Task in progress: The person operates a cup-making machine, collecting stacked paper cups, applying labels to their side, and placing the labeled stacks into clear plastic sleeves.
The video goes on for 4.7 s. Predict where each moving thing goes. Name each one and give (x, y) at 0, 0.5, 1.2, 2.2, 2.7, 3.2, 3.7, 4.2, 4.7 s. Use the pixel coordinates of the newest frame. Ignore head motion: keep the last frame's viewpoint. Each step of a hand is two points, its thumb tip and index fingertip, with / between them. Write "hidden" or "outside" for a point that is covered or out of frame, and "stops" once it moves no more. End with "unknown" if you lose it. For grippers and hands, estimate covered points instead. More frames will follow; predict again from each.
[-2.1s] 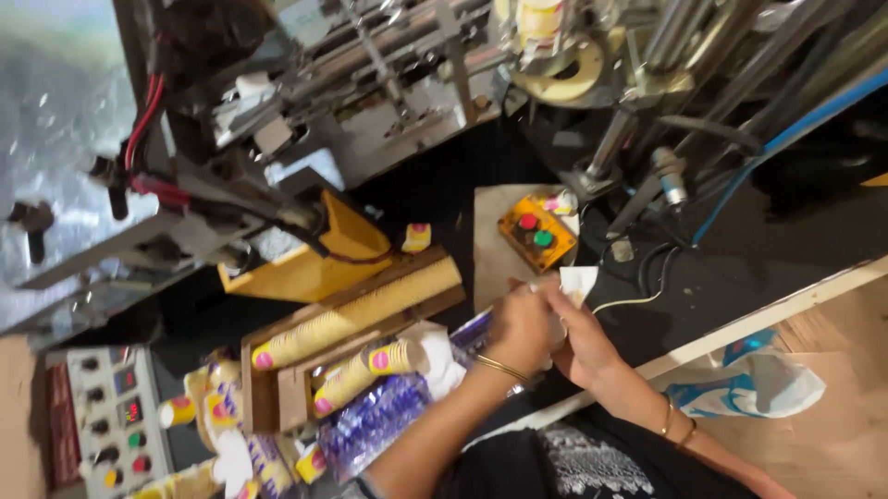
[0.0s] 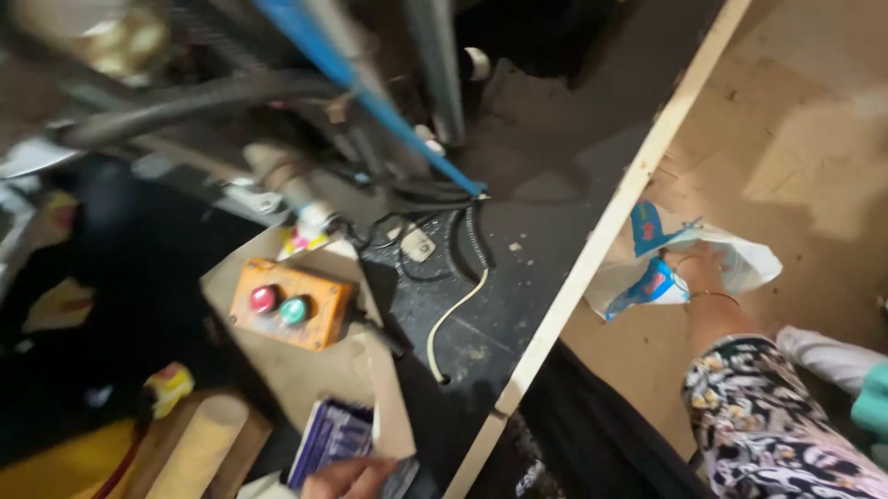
white and yellow paper cup blank: (322, 463) (322, 463) (322, 463) (322, 452) (325, 469) (342, 417) (278, 462) (309, 463) hidden
left hand: (378, 476)/(384, 470) outside outside outside outside outside outside (298, 488)/(282, 482) (276, 465)/(268, 426)
right hand: (658, 243)/(689, 232) (725, 222)/(719, 224) outside (327, 475)/(289, 424) (326, 477)/(300, 439) (336, 428)/(338, 402) (344, 451)/(311, 423) (300, 414)/(281, 459) (247, 489)/(232, 456)

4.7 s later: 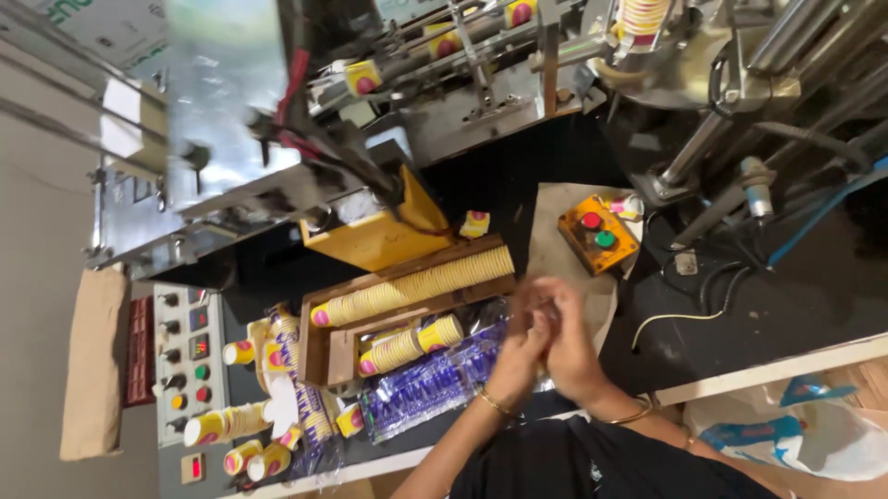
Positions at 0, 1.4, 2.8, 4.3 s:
white and yellow paper cup blank: hidden (488, 291) hidden (349, 426)
left hand: (544, 315)/(538, 286) (474, 323)/(463, 285) (384, 420)/(365, 396) (362, 448)/(349, 444)
right hand: (536, 314)/(538, 285) (522, 280)/(517, 274) (408, 393)/(390, 383) (372, 404)/(384, 381)

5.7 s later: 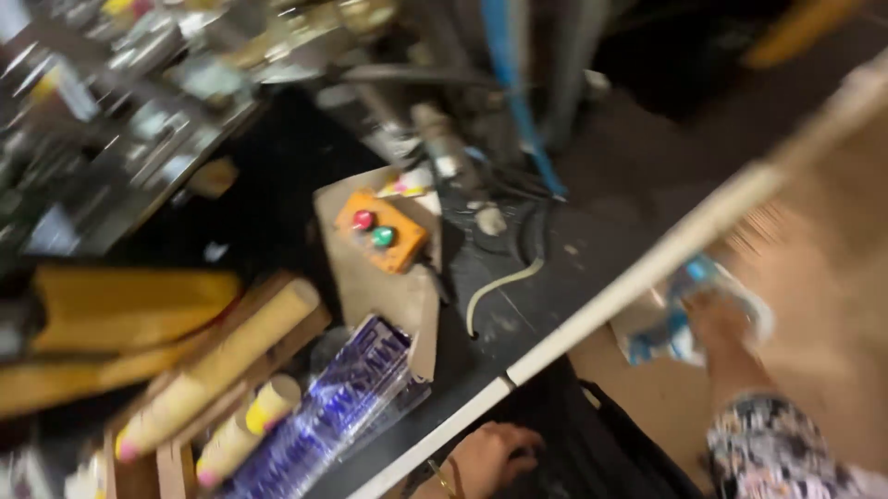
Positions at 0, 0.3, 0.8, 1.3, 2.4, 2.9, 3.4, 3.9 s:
left hand: (530, 464)/(539, 442) (519, 458)/(525, 439) (411, 456)/(419, 437) (236, 461)/(231, 439) outside outside outside outside
right hand: (673, 312)/(680, 298) (687, 332)/(685, 312) (649, 304)/(637, 301) (297, 404)/(296, 390) outside outside outside outside/(119, 481)

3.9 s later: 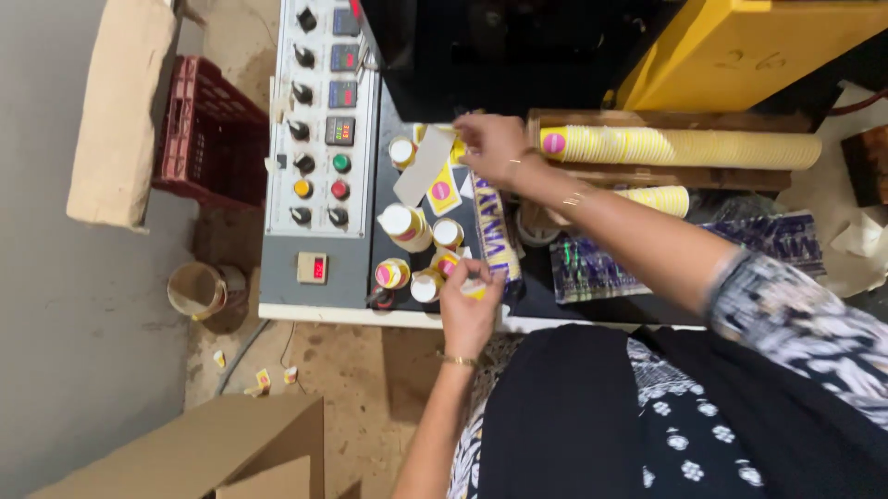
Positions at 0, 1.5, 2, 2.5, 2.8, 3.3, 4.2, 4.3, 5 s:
bunch of flat cup blanks: (431, 169) (511, 228) hidden hidden hidden hidden hidden hidden hidden
crushed yellow paper cup: (445, 263) (445, 263) (445, 263) (441, 273) hidden hidden (519, 290) (528, 286) hidden
yellow and pink paper cup: (391, 274) (391, 274) (391, 274) (391, 274) (399, 263) (351, 300) (432, 291) (466, 280) (618, 275)
yellow paper cup: (426, 286) (426, 286) (426, 286) (426, 286) (426, 286) (426, 286) (472, 263) (493, 248) (649, 346)
left hand: (501, 275)/(487, 279) (536, 252)/(507, 189) (502, 315)/(506, 312) (412, 297)/(381, 273) (386, 277)/(386, 248) (331, 312)/(351, 279) (445, 296)/(424, 270) (477, 285)/(455, 259) (624, 286)/(617, 241)
right hand: (457, 158)/(453, 125) (515, 239)/(527, 235) (448, 250)/(436, 220) (447, 278)/(443, 263) (452, 271)/(441, 263) (423, 297)/(421, 260) (488, 265)/(462, 250) (499, 249)/(481, 238) (683, 290)/(671, 285)

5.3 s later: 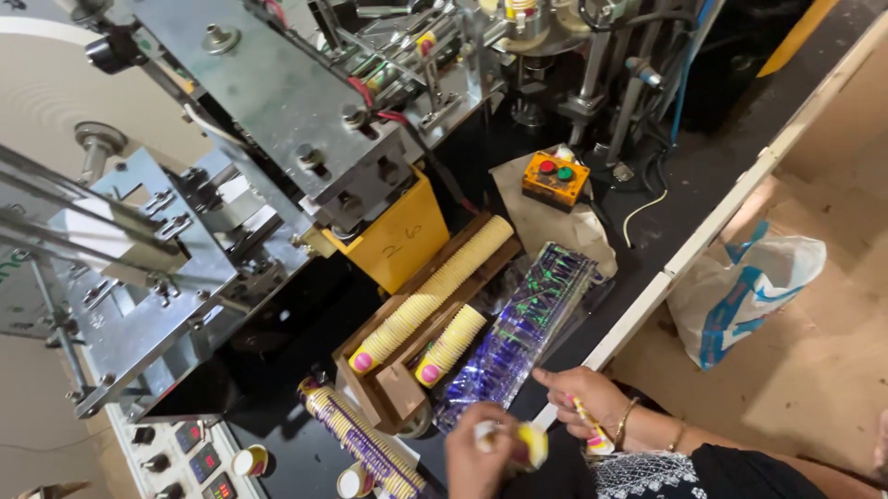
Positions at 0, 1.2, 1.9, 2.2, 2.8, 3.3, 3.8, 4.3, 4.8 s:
yellow and pink paper cup: (516, 444) (746, 200) (733, 273) (735, 296) hidden hidden hidden hidden hidden
yellow paper cup: (591, 427) (767, 323) hidden hidden hidden hidden hidden hidden hidden
yellow paper cup: (355, 481) (355, 481) (355, 481) (355, 481) (355, 481) (355, 481) outside outside (331, 462)
white and blue plastic bag: (742, 291) (742, 291) (721, 255) (718, 263) (763, 275) stops
left hand: (507, 431)/(506, 422) (722, 221)/(730, 217) (717, 279)/(722, 278) (711, 288)/(718, 299) (761, 311)/(778, 309) (523, 415)/(510, 383) outside (288, 493)/(264, 463) outside
right hand: (542, 371)/(573, 399) (763, 274)/(763, 286) (735, 275)/(742, 270) (766, 296)/(790, 262) (826, 238)/(803, 240) (574, 293)/(554, 297) outside outside (312, 463)/(293, 466)

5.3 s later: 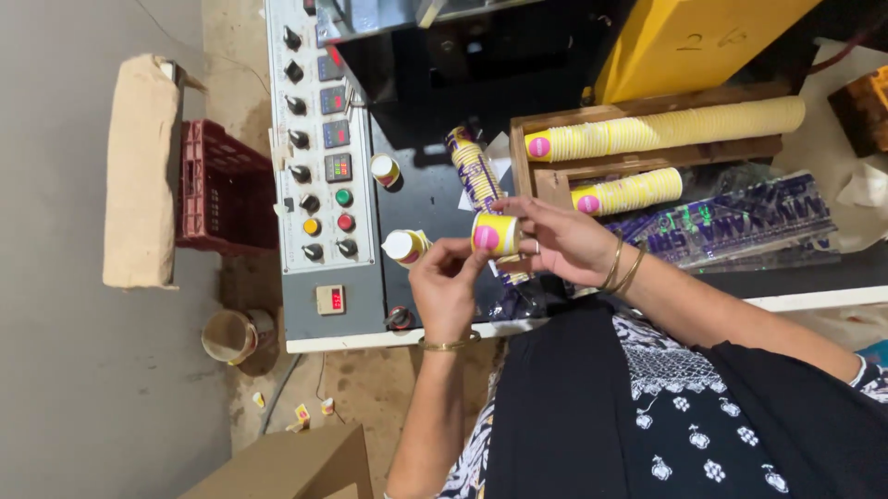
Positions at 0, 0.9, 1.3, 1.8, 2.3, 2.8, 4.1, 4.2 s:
yellow paper cup: (495, 234) (763, 246) outside hidden hidden hidden hidden hidden
stack of yellow paper cups: (753, 118) (753, 118) (753, 118) (753, 118) (753, 118) (753, 118) (768, 165) (768, 183)
left hand: (483, 253)/(475, 244) (716, 250)/(719, 224) outside outside (865, 276)/(877, 257) (641, 265)/(656, 246) (690, 175)/(696, 133) (666, 181)/(666, 142)
right hand: (520, 212)/(493, 212) (721, 244)/(702, 243) outside outside outside (742, 150)/(774, 116) (746, 189)/(764, 149) (747, 205)/(764, 166)

